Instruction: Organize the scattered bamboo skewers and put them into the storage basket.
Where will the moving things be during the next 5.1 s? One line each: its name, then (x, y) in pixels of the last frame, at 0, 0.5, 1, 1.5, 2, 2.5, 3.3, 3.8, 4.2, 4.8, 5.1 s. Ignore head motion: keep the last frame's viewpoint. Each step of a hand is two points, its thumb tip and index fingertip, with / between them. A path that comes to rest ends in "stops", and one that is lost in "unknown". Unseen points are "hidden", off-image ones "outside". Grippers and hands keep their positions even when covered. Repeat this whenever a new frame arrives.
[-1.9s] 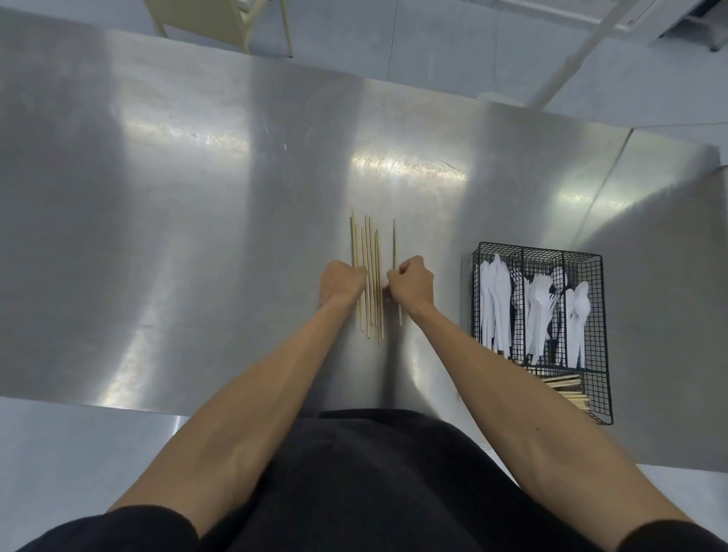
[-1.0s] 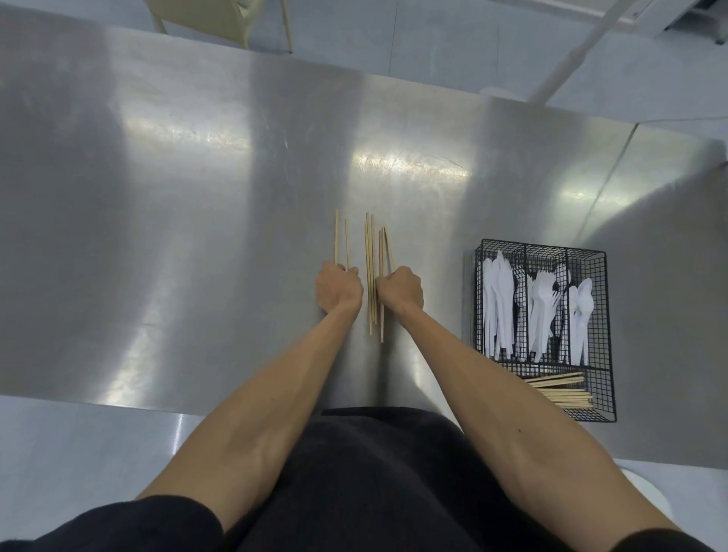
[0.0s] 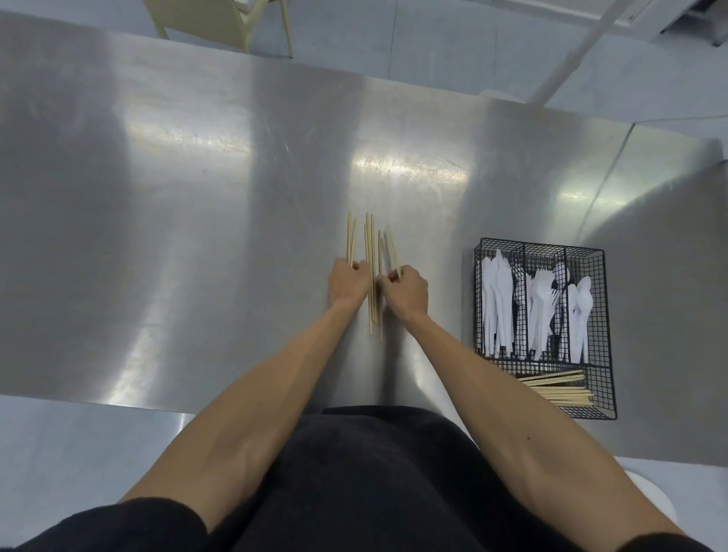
bunch of bamboo skewers: (351, 267) (359, 271) (362, 269) (349, 267) (328, 267) (315, 271) (356, 285) (407, 308) (470, 333) (483, 335) (485, 335)
bunch of bamboo skewers: (397, 273) (388, 274) (391, 275) (391, 278) (395, 271) (375, 268) (420, 315) (513, 354) (550, 390) stops
left hand: (359, 264)/(356, 272) (370, 276)/(364, 274) (365, 277)/(360, 274) (358, 278)/(349, 279) (329, 274)/(318, 273) (319, 273)/(314, 274) (354, 278)/(365, 289) (406, 305)/(418, 315) (468, 333)/(479, 343) (482, 335)/(493, 344) (486, 335)/(496, 344)
right hand: (384, 276)/(389, 281) (383, 283)/(384, 287) (385, 285)/(391, 288) (385, 284)/(393, 288) (397, 269)/(398, 275) (374, 269)/(375, 272) (414, 315)/(405, 318) (508, 356)/(498, 360) (553, 397)/(547, 397) (547, 397)/(537, 393) (547, 400)/(537, 394)

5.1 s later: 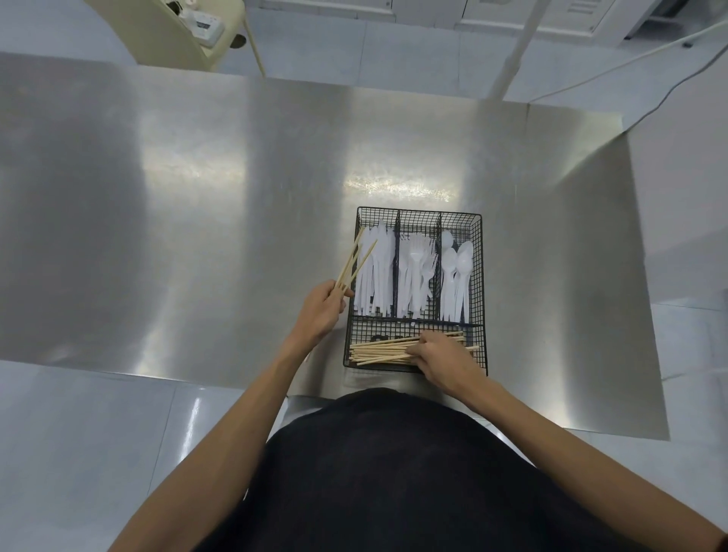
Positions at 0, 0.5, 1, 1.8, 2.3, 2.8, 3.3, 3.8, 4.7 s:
bunch of bamboo skewers: (338, 287) (335, 287) (336, 286) (354, 286) (390, 322) (418, 339) (413, 346) stops
left hand: (338, 287)/(351, 297) (335, 287)/(348, 296) (337, 287)/(350, 296) (352, 290)/(364, 297) (387, 321)/(379, 333) (424, 342)/(415, 345) (431, 350)/(418, 353) (393, 341)/(392, 345) (381, 344)/(385, 339)
right hand: (411, 355)/(409, 352) (408, 350)/(413, 355) (404, 354)/(407, 350) (408, 354)/(412, 352) (443, 334)/(454, 321) (457, 353)/(460, 335) (448, 352)/(454, 357) (459, 353)/(460, 353) (450, 352)/(447, 348)

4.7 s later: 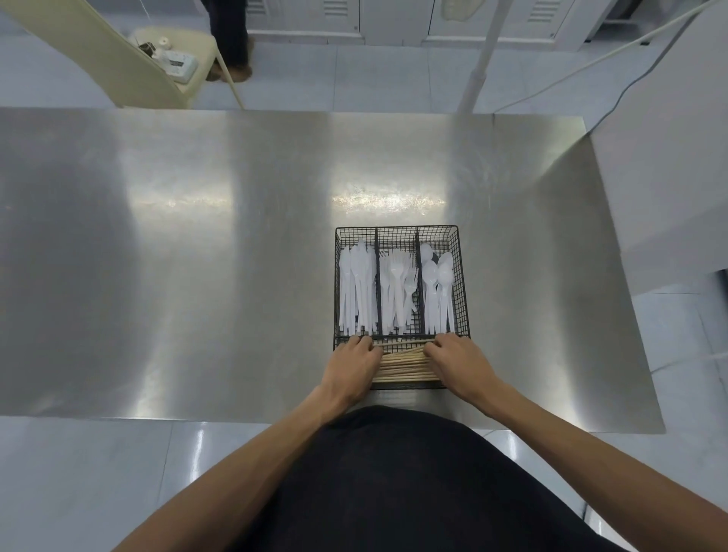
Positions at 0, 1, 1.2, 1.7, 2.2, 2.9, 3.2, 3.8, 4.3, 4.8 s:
left hand: (369, 363)/(373, 357) (375, 356)/(375, 354) (371, 339)/(376, 338) (378, 339)/(383, 331) (382, 336)/(381, 332) (388, 335)/(378, 324) (384, 335)/(375, 325) (398, 316)/(396, 290) (388, 319)/(387, 298) (384, 322)/(385, 302)
right hand: (439, 364)/(436, 361) (420, 353)/(425, 350) (409, 339)/(411, 333) (409, 337)/(405, 333) (406, 333)/(406, 331) (391, 313)/(406, 311) (395, 296)/(405, 298) (413, 314)/(423, 313) (411, 294)/(422, 306) (404, 286)/(415, 299)

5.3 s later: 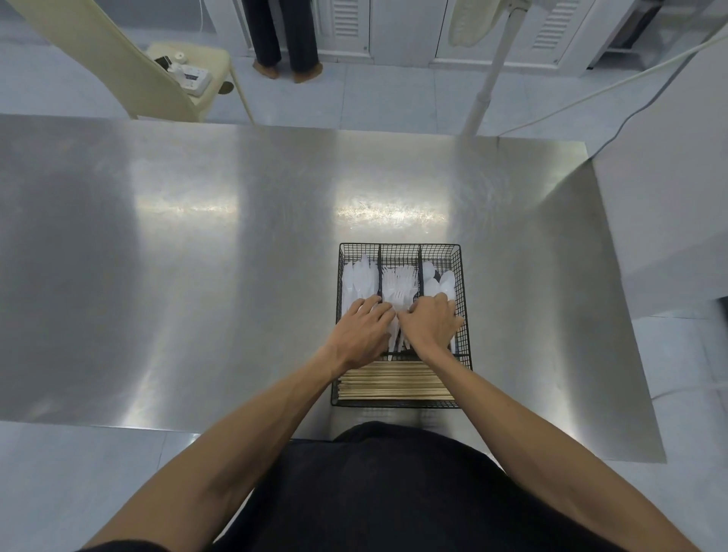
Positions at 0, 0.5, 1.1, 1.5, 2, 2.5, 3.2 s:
black wire cutlery basket: (402, 323) (402, 323) (402, 323) (402, 323) (401, 324) (408, 313) (465, 214)
left hand: (384, 334)/(387, 315) (393, 334)/(390, 313) (390, 332)/(387, 316) (381, 327)/(383, 307) (341, 316)/(326, 301) (344, 308)/(343, 309) (407, 208)/(406, 210)
right hand: (406, 308)/(412, 319) (416, 297)/(419, 306) (410, 284)/(412, 294) (422, 288)/(423, 288) (458, 313)/(470, 300) (475, 319)/(471, 314) (525, 225)/(524, 224)

